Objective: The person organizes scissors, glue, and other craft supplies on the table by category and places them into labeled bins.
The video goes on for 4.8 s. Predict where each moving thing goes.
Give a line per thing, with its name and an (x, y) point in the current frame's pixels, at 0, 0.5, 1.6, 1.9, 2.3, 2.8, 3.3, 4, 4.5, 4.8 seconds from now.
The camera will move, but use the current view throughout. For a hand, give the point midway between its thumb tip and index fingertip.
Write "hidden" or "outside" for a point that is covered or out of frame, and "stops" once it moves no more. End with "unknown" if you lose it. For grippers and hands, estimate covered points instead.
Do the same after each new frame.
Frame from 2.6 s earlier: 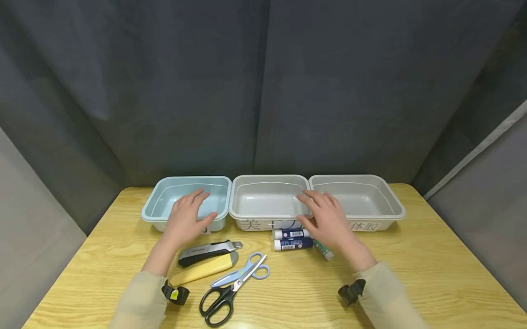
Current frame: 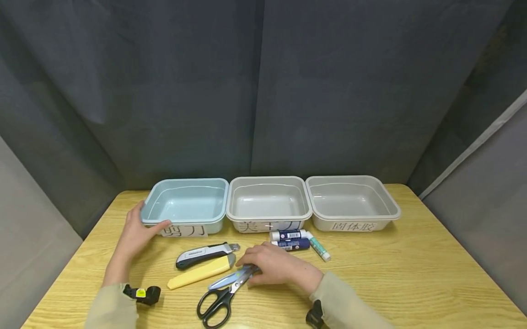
black-handled scissors: (228, 292) (229, 292) (227, 284) (225, 277) (221, 264) (219, 248) (215, 229) (212, 215) (211, 209) (207, 209)
right hand: (250, 272) (248, 277) (246, 272) (244, 267) (242, 253) (241, 239) (237, 224) (234, 211) (231, 208) (228, 207)

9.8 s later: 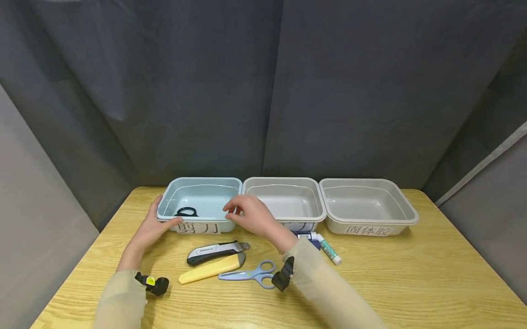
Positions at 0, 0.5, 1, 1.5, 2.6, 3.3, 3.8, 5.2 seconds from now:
light blue scissors: (251, 275) (251, 275) (251, 275) (251, 275) (251, 275) (251, 275) (252, 275) (251, 254)
right hand: (234, 212) (246, 218) (254, 224) (260, 234) (265, 257) (265, 271) (268, 277) (268, 255)

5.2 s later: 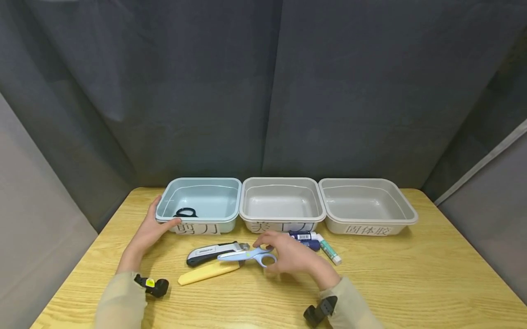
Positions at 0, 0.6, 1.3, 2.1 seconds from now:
light blue scissors: (250, 255) (246, 240) (235, 219) (224, 210)
right hand: (267, 255) (262, 241) (252, 221) (239, 212)

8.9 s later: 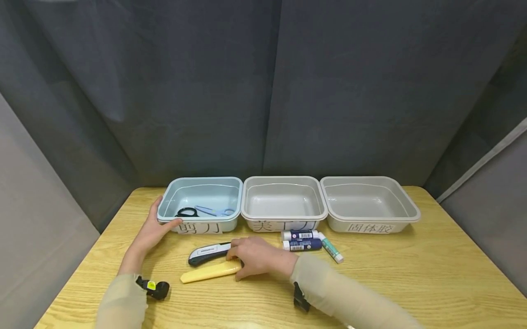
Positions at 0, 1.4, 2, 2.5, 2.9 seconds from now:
yellow utility knife: (214, 270) (218, 266) (230, 249) (243, 230) (251, 222)
right hand: (239, 267) (242, 262) (255, 247) (266, 231) (274, 223)

